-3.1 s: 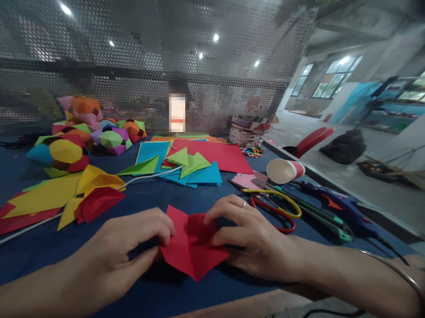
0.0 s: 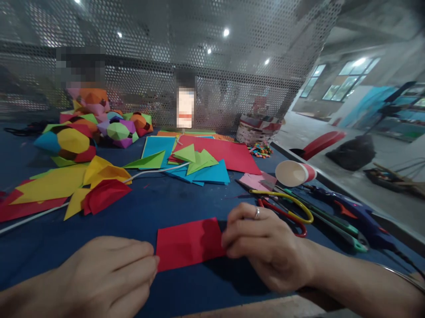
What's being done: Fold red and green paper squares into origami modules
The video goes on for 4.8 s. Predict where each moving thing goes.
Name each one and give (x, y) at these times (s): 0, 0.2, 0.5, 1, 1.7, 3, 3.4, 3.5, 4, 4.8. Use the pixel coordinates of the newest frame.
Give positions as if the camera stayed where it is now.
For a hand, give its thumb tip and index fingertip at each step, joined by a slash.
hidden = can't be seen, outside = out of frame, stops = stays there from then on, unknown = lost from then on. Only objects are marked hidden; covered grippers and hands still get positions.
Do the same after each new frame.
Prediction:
small red origami paper square: (191, 244) (191, 244) (189, 246) (181, 233) (167, 195) (174, 206) (172, 210) (173, 215) (183, 226) (180, 224)
right hand: (242, 246)/(228, 265) (209, 244)/(198, 214) (198, 251)/(187, 223) (208, 216)/(192, 231) (192, 209)/(180, 211) (186, 205)/(194, 203) (182, 212)/(191, 210) (185, 216)/(191, 216) (204, 233)/(204, 251) (184, 231)/(201, 234)

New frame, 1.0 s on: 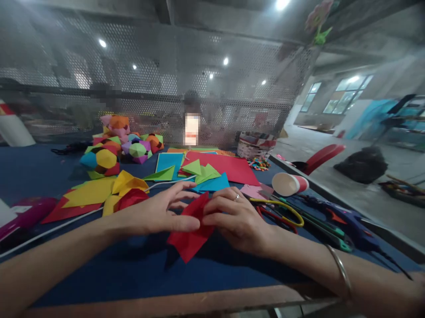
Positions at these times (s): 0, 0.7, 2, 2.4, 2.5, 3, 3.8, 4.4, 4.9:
small red origami paper square: (193, 227) (181, 199) (186, 208) (185, 211) (185, 216) (193, 224) (191, 224) (191, 222) (194, 222)
left hand: (197, 222)/(197, 187) (188, 198)/(189, 191) (196, 211)/(196, 198) (196, 211)/(196, 200) (195, 215)/(195, 204) (167, 240)/(198, 247) (162, 245)/(200, 253) (175, 254)/(198, 257) (196, 244)/(186, 247)
right hand: (213, 214)/(201, 225) (200, 210)/(191, 212) (195, 208)/(202, 206) (192, 214)/(200, 212) (195, 217)/(200, 217) (210, 230)/(211, 243) (194, 231)/(208, 233) (196, 234)/(209, 231) (198, 237)/(209, 220)

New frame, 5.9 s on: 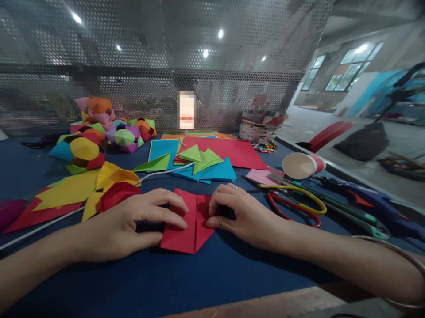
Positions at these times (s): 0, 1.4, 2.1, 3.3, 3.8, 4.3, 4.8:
small red origami paper square: (193, 220) (199, 221) (194, 219) (199, 219) (201, 215) (203, 223) (197, 221)
left hand: (169, 236)/(189, 233) (199, 236)/(189, 236) (194, 233)/(176, 220) (176, 240)/(199, 234) (186, 238)/(200, 233) (156, 238)/(202, 249) (154, 245)/(197, 254)
right hand: (204, 224)/(212, 220) (229, 239)/(205, 266) (223, 249)/(190, 264) (231, 204)/(202, 200) (217, 211)/(217, 225) (218, 246)/(215, 248) (204, 227)/(218, 226)

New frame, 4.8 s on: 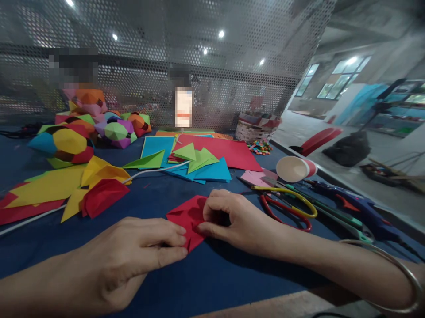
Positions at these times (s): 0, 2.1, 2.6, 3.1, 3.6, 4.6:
small red origami paper square: (190, 223) (199, 221) (194, 229) (193, 228) (191, 236) (186, 234)
left hand: (143, 248)/(188, 258) (161, 249)/(196, 256) (143, 229)/(167, 242) (163, 248)/(178, 234) (145, 248)/(186, 248) (140, 272)/(187, 277)
right hand: (196, 228)/(211, 229) (206, 203)/(204, 194) (229, 225)/(197, 222) (209, 220)/(187, 227) (210, 252)/(201, 257) (194, 238)/(207, 236)

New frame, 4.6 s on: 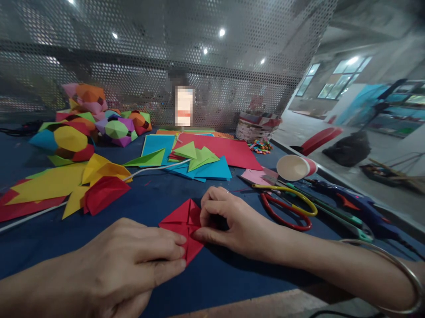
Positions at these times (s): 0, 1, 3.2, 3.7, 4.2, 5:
small red origami paper square: (187, 231) (192, 225) (170, 174) (171, 166) (178, 157) (185, 163)
left hand: (141, 267)/(188, 272) (159, 262)/(207, 263) (162, 146)/(162, 145) (171, 161)/(172, 161) (165, 153)/(165, 150) (183, 171)/(179, 157)
right hand: (194, 235)/(207, 233) (190, 250)/(206, 228) (171, 177)/(173, 172) (174, 170)/(179, 163) (182, 164)/(184, 162) (184, 157)/(185, 155)

